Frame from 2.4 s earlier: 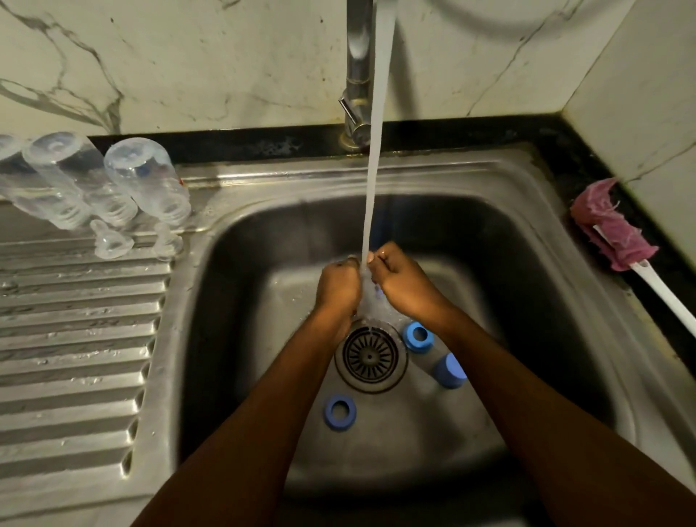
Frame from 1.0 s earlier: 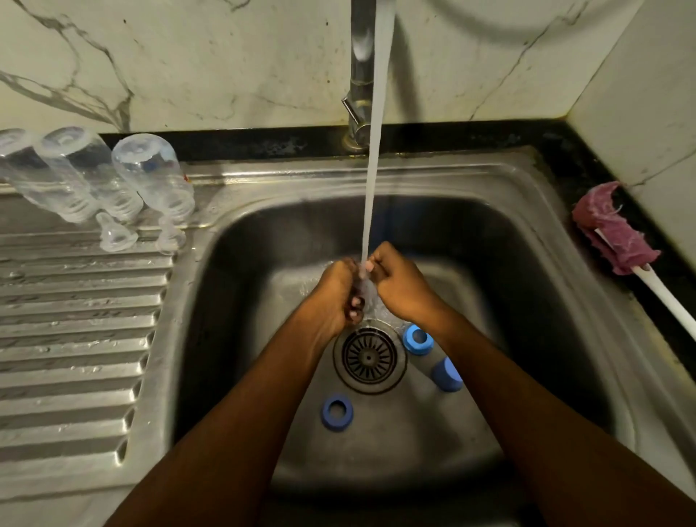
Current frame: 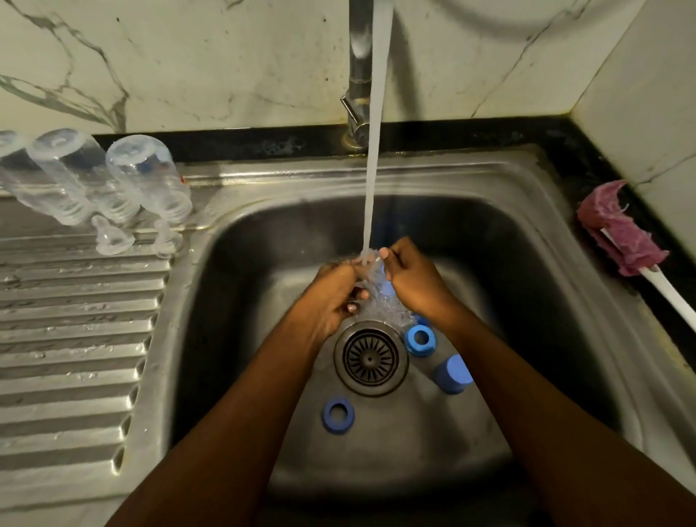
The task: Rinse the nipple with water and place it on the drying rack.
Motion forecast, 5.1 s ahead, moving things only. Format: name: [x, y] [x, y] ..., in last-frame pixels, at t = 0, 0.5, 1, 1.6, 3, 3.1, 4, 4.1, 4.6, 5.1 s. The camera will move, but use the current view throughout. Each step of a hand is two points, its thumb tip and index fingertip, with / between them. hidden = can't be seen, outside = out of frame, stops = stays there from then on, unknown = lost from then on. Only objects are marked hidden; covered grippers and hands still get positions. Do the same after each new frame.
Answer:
clear silicone bottle nipple: [370, 266] [364, 272] [364, 273] [362, 276] [362, 276] [364, 278] [360, 274] [367, 281] stops
left hand: [376, 267]/[384, 264] [353, 242]/[362, 265] [358, 250]/[363, 267] [354, 249]/[363, 274] [359, 263]/[371, 268] [362, 266]/[373, 271] [353, 249]/[365, 274] [366, 268]/[374, 280] [367, 277]/[371, 281] [367, 282]/[378, 282]
right hand: [383, 249]/[385, 262] [368, 253]/[373, 268] [371, 247]/[373, 265] [371, 271]/[369, 270] [368, 255]/[362, 254] [371, 254]/[365, 251] [360, 266]/[366, 276] [371, 265]/[375, 273] [379, 267]/[377, 266] [375, 263]/[376, 265]

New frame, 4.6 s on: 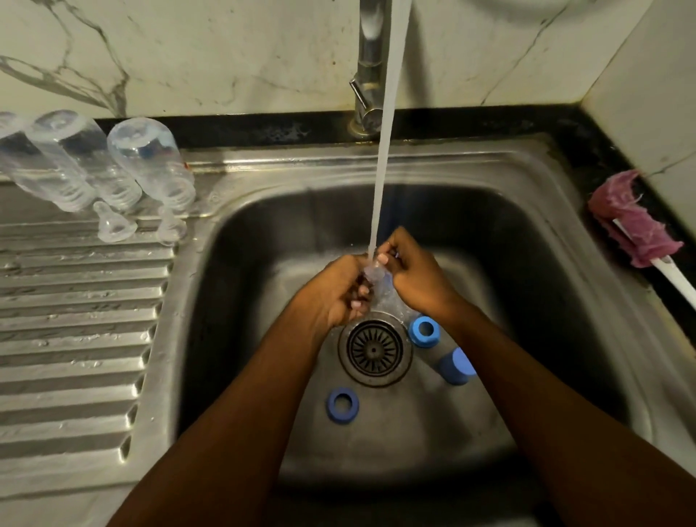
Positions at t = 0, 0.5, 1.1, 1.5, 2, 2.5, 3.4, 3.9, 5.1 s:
clear silicone bottle nipple: [374, 272] [374, 271] [369, 268] [370, 268] [377, 265] [372, 264] [390, 275] [403, 282] [78, 212]
left hand: [373, 267]/[377, 271] [372, 272]/[383, 272] [362, 261]/[376, 267] [364, 269]/[374, 271] [370, 260]/[382, 271] [368, 261]/[376, 270] [360, 259]/[370, 279] [342, 283]/[350, 298] outside
right hand: [385, 257]/[383, 256] [381, 253]/[382, 255] [375, 255]/[374, 258] [377, 256]/[377, 256] [380, 251]/[385, 253] [373, 259]/[375, 252] [398, 270]/[387, 261] [408, 284]/[405, 289] [19, 205]/[37, 195]

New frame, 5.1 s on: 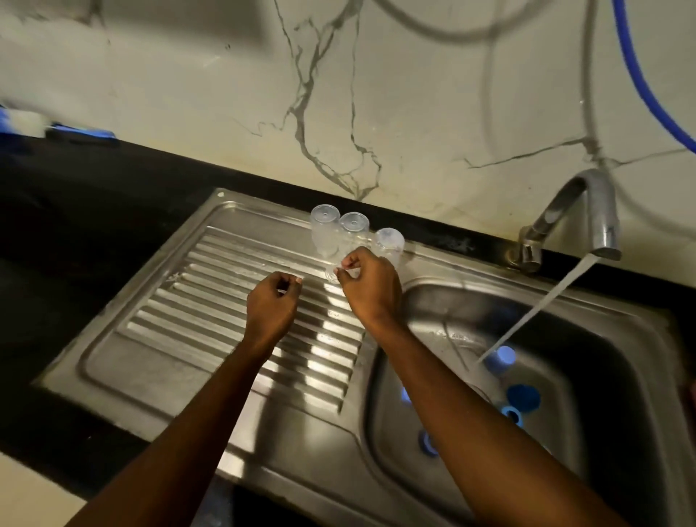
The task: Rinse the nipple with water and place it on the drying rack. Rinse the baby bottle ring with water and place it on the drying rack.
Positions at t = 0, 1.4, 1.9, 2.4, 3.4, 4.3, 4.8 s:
clear silicone bottle nipple: [346, 271] [322, 268] stops
bright sky-blue bottle ring: [511, 415] [511, 415] [511, 415] [511, 415] [492, 362] stops
left hand: [298, 275]/[299, 285] [445, 329]/[440, 335] [469, 350]/[466, 353] [469, 350]/[465, 355] [478, 336]/[481, 358] [484, 345]/[495, 359] [493, 343]/[504, 362]
right hand: [337, 268]/[345, 266] [464, 354]/[467, 358] [511, 391]/[512, 394] [511, 392]/[512, 391] [489, 354]/[489, 361] [486, 368]/[490, 346] [496, 358]/[496, 353]

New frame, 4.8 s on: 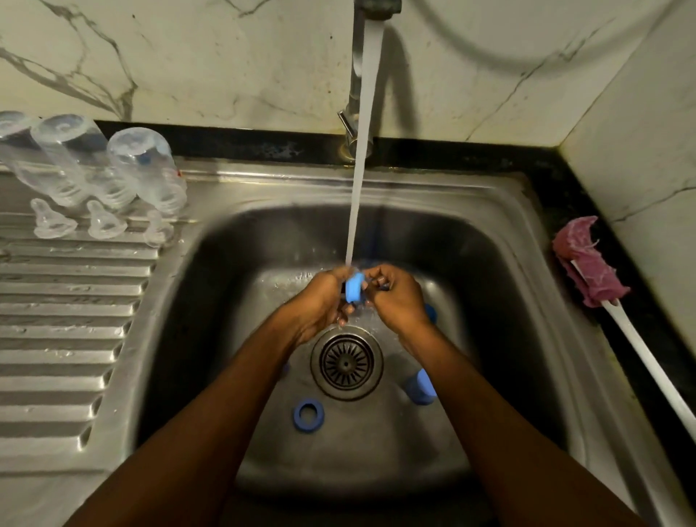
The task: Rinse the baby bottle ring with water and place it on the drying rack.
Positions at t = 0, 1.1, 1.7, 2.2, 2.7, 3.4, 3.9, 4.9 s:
bright sky-blue bottle ring: [355, 287] [351, 283] [340, 285] [340, 281] [338, 284] [353, 286] [338, 282] [341, 277]
left hand: [351, 265]/[368, 284] [345, 272]/[363, 278] [329, 259]/[348, 277] [331, 249]/[348, 271] [334, 246]/[349, 275] [346, 269]/[361, 282] [318, 240]/[341, 271] [330, 257]/[353, 272]
right hand: [362, 283]/[361, 277] [359, 273]/[353, 268] [346, 273]/[350, 276] [347, 273]/[352, 279] [344, 274]/[357, 290] [361, 272]/[358, 274] [348, 272]/[347, 287] [355, 276]/[346, 275]

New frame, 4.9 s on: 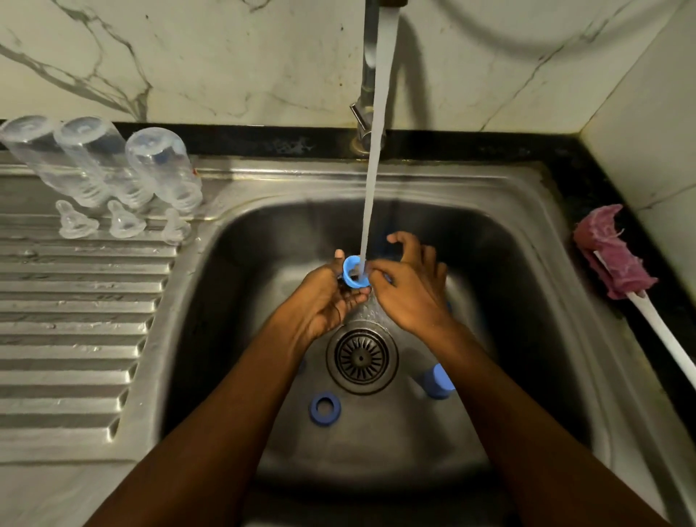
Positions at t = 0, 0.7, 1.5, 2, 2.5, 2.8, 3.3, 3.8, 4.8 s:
bright sky-blue bottle ring: [356, 272] [362, 274] [365, 284] [357, 278] [365, 280] [355, 287] [365, 280] [375, 280] [362, 301]
left hand: [344, 252]/[367, 267] [357, 260]/[363, 258] [358, 257]/[368, 270] [354, 266]/[370, 270] [355, 268]/[368, 275] [350, 274]/[365, 278] [352, 269]/[372, 276] [370, 274]/[374, 279] [341, 292]/[353, 286]
right hand: [369, 271]/[360, 270] [371, 261]/[363, 276] [376, 269]/[367, 273] [362, 268]/[363, 264] [375, 258]/[375, 262] [368, 274]/[369, 279] [374, 264]/[370, 274] [380, 262]/[380, 267] [370, 307]/[368, 303]

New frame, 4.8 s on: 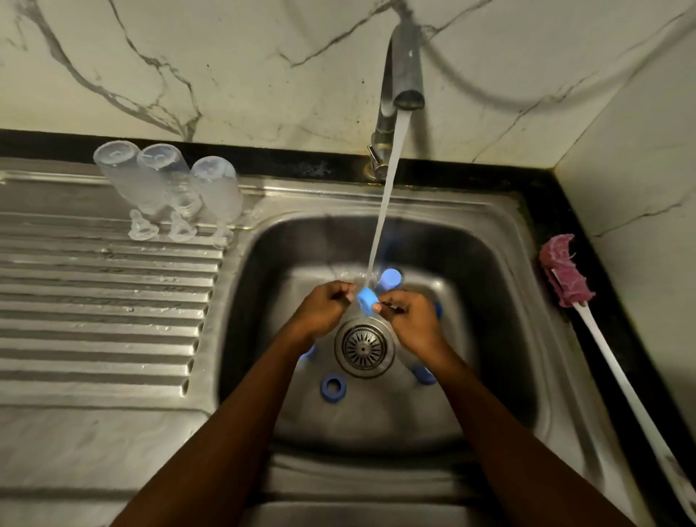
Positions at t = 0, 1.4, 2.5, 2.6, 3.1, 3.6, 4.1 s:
bright sky-blue bottle ring: [368, 301] [223, 262] [210, 260] stops
periwinkle-blue bottle ring: [309, 352] [309, 352] [309, 352] [309, 352] [371, 296] [367, 285] [359, 280]
left hand: [351, 293]/[362, 288] [158, 267]/[163, 282] [304, 303]/[303, 309] [304, 306]/[303, 312] [354, 271]/[355, 288] [359, 267]/[371, 279] [351, 258]/[363, 275]
right hand: [374, 306]/[373, 303] [212, 280]/[231, 251] [323, 346]/[323, 337] [303, 354]/[310, 330] [364, 303]/[373, 297] [358, 298]/[372, 284] [361, 292]/[370, 283]

